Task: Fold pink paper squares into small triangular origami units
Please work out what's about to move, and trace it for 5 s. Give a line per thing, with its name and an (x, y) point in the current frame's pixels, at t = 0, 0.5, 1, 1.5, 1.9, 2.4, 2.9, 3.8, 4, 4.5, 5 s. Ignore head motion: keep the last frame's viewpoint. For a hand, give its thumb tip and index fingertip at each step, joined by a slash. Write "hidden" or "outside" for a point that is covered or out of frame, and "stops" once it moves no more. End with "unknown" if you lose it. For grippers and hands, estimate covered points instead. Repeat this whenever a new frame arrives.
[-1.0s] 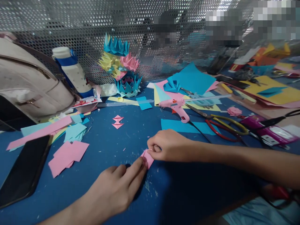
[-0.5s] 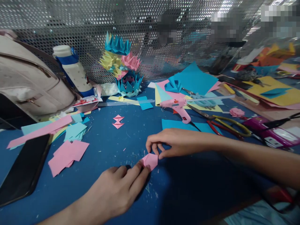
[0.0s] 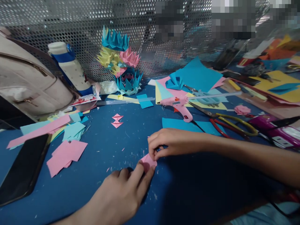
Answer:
left hand: (135, 182)/(152, 165) (134, 183)/(153, 166) (136, 184)/(153, 165) (137, 181)/(153, 163) (136, 183)/(153, 163) (133, 182)/(153, 165) (132, 182)/(152, 168) (130, 181)/(151, 168) (130, 181)/(151, 168) (130, 183)/(150, 167) (119, 183)/(141, 168)
right hand: (154, 159)/(154, 164) (153, 159)/(155, 161) (152, 159)/(154, 160) (158, 155)/(154, 160) (164, 161)/(155, 161) (161, 161)/(150, 156) (168, 169)/(156, 168) (152, 160)/(151, 160) (152, 159)/(151, 152) (152, 158)/(146, 157) (150, 166)/(145, 163)

